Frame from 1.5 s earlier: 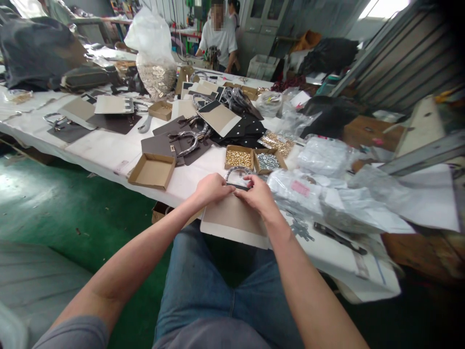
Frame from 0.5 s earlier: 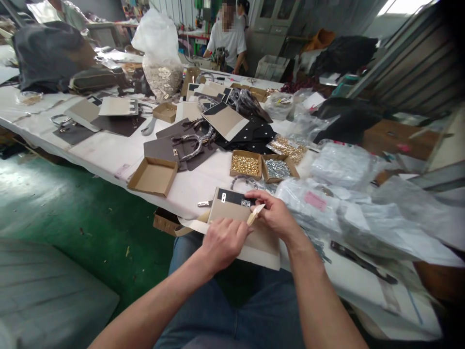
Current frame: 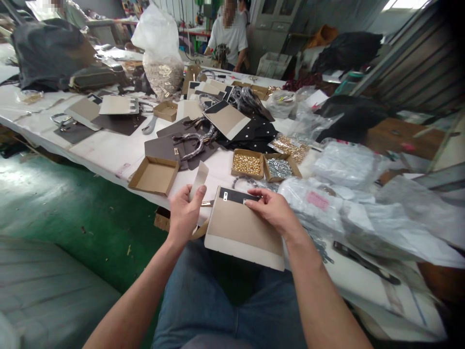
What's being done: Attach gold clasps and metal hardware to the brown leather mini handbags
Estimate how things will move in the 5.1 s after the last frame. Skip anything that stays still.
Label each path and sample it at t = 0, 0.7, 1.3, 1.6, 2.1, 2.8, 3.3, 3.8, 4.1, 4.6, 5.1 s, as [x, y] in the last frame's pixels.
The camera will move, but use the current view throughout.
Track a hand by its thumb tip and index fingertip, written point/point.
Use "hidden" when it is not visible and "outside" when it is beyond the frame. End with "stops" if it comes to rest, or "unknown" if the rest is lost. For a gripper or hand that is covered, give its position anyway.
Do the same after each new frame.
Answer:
long cream tape strip: [196, 194] [207, 196] [233, 202] [234, 207] [239, 210] [237, 201] [235, 202] [235, 202] [236, 204] [231, 203] [234, 195]
left hand: [204, 186]/[201, 197] [214, 196]/[213, 203] [240, 200]/[229, 209] [237, 205]/[226, 213] [240, 209]/[230, 215] [241, 196]/[227, 203] [239, 196]/[226, 202] [238, 196]/[227, 203] [237, 198]/[227, 204] [238, 200]/[225, 202] [250, 188]/[237, 206]
right hand: [246, 201]/[248, 194] [249, 197]/[250, 191] [257, 204]/[258, 205] [256, 210]/[256, 216] [256, 210]/[256, 215] [255, 200]/[255, 195] [253, 199]/[254, 190] [245, 201]/[247, 193] [243, 202]/[245, 198] stops

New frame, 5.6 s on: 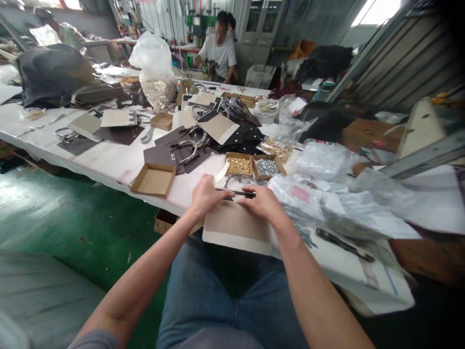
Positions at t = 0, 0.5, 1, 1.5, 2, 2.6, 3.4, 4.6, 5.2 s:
long cream tape strip: [220, 177] [232, 179] [229, 178] [229, 179] [228, 179] [220, 202] [163, 237] [169, 235] [168, 238]
left hand: [235, 191]/[217, 187] [237, 199]/[224, 192] [234, 196]/[224, 193] [233, 196]/[223, 192] [234, 200]/[220, 190] [227, 208]/[218, 206] [213, 223]/[217, 237] [214, 207]/[213, 228] [206, 210]/[208, 227]
right hand: [238, 199]/[240, 190] [244, 200]/[242, 192] [243, 198]/[242, 193] [241, 200]/[241, 192] [240, 197]/[242, 194] [224, 199]/[226, 194] [212, 214]/[215, 210] [219, 190]/[220, 195] [218, 191]/[219, 194]

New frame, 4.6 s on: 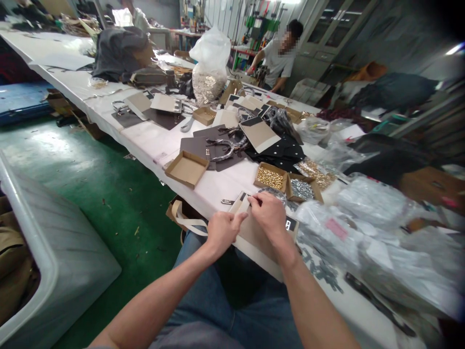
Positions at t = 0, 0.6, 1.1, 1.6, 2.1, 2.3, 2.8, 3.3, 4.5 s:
long cream tape strip: [193, 224] [190, 226] [190, 226] [190, 227] [190, 226] [190, 227] [189, 227] [190, 229] [181, 256]
left hand: [245, 213]/[238, 232] [236, 213]/[232, 229] [234, 213]/[231, 230] [234, 213]/[232, 229] [233, 215]/[231, 232] [234, 215]/[233, 234] [233, 218]/[230, 237] [236, 224]/[236, 240] [234, 233]/[232, 243]
right hand: [253, 197]/[251, 202] [250, 197]/[249, 201] [249, 197]/[249, 201] [250, 196]/[252, 191] [243, 198]/[244, 196] [242, 198]/[244, 196] [242, 205]/[241, 196] [243, 208]/[239, 200] [242, 209]/[237, 201]

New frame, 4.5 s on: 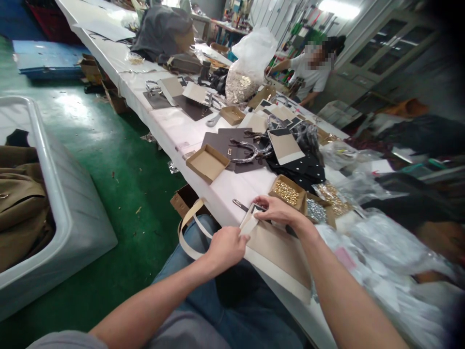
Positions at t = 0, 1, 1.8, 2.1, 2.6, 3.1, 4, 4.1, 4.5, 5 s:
beige-backed handbag panel with handle: [278, 249] hidden [274, 249] [298, 255] [298, 255] [298, 255] [281, 247] [280, 246] [276, 243] [275, 242]
long cream tape strip: [189, 244] [189, 253] [212, 251] [215, 270] [220, 268] [215, 271] [204, 257] [203, 257] [204, 263] [201, 259]
left hand: [247, 237]/[243, 245] [253, 220]/[254, 235] [260, 232]/[252, 243] [289, 259]/[277, 269] [316, 292]/[304, 290] [323, 287]/[311, 299] [309, 267]/[310, 285] [309, 269]/[308, 287] [310, 273]/[305, 288] [307, 269]/[303, 287]

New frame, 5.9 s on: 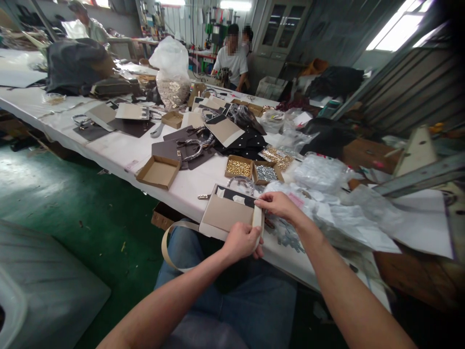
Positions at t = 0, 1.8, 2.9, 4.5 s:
long cream tape strip: [173, 264] [203, 262] [201, 255] [182, 221]
left hand: [261, 228]/[263, 245] [198, 209]/[201, 221] [205, 209]/[200, 217] [194, 184]/[191, 192]

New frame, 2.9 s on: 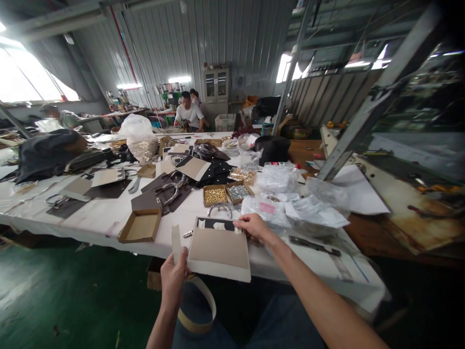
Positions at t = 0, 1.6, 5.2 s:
beige-backed handbag panel with handle: [219, 248] hidden [99, 151]
long cream tape strip: [195, 301] [172, 269] [166, 223]
left hand: [187, 248]/[187, 258] [175, 227]/[175, 236] [175, 219]/[176, 220]

